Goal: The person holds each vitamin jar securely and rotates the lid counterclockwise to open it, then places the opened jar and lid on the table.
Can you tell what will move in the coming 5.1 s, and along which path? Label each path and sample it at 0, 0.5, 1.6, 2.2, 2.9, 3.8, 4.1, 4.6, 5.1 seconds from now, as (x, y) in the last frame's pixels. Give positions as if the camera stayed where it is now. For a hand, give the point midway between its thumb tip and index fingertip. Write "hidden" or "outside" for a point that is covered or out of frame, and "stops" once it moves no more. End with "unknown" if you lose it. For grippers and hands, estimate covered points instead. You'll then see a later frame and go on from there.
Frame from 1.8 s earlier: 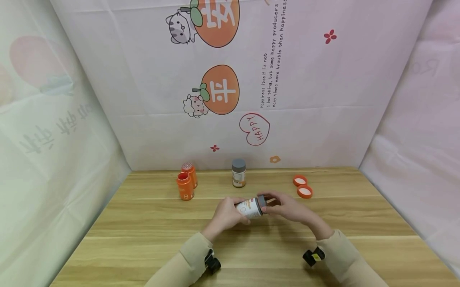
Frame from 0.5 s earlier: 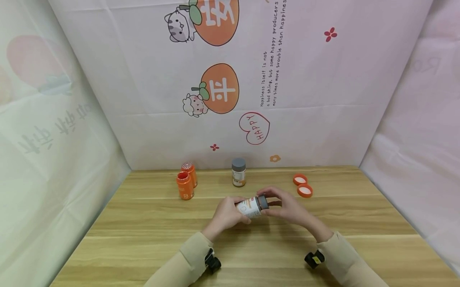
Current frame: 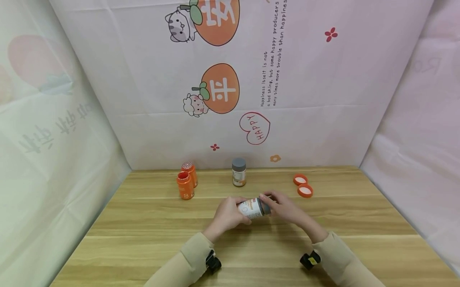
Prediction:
right hand: (264, 197) (267, 200) stops

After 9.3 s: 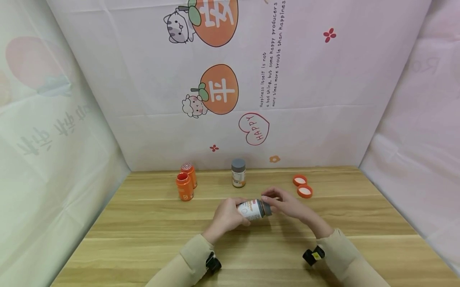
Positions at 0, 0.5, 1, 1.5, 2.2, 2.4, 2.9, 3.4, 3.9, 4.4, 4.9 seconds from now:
gray vitamin jar with white label: (250, 210) (251, 210) (251, 211) (250, 211) (249, 208) (248, 208) (247, 206) (245, 204) (243, 203) (239, 201) (232, 199)
gray jar lid with orange interior: (267, 207) (267, 208) (266, 208) (266, 206) (268, 202) (268, 201) (270, 200) (271, 201) (274, 202) (279, 203) (283, 203)
left hand: (255, 214) (255, 214) (254, 214) (254, 214) (253, 213) (253, 213) (252, 213) (250, 211) (248, 210) (244, 208) (237, 206)
right hand: (267, 197) (268, 202) (267, 201) (267, 201) (270, 200) (270, 201) (269, 201) (273, 200) (277, 201) (283, 203) (286, 202)

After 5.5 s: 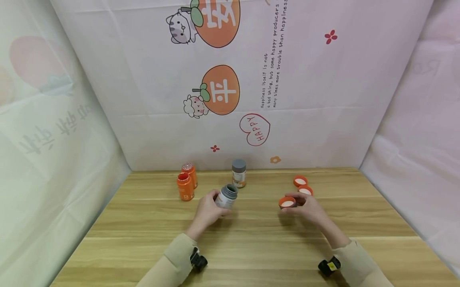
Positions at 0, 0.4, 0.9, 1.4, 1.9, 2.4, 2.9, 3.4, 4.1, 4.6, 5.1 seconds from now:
gray vitamin jar with white label: (226, 197) (221, 195) (214, 196) (208, 195) (201, 197) (196, 197) (191, 199) (185, 200) (182, 200) stops
gray jar lid with orange interior: (287, 203) (290, 204) (295, 204) (298, 204) (302, 204) (307, 205) stops
left hand: (232, 204) (227, 202) (221, 201) (214, 201) (208, 201) (203, 201) (198, 201) (193, 202) (188, 202) stops
right hand: (288, 202) (292, 203) (296, 204) (299, 203) (304, 204) (310, 205) (314, 205) stops

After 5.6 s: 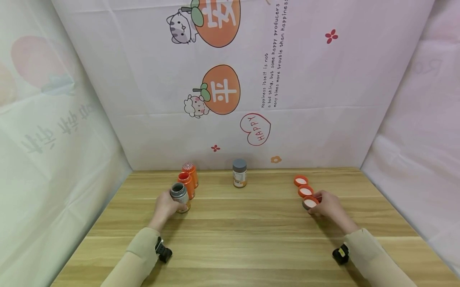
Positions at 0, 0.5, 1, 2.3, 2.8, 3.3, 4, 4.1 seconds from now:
left hand: (186, 201) (186, 201) (185, 202) (186, 216) (198, 216) (213, 210) (224, 199) (225, 198)
right hand: (316, 205) (317, 204) (319, 205) (321, 214) (312, 212) (300, 210) (287, 203) (286, 201)

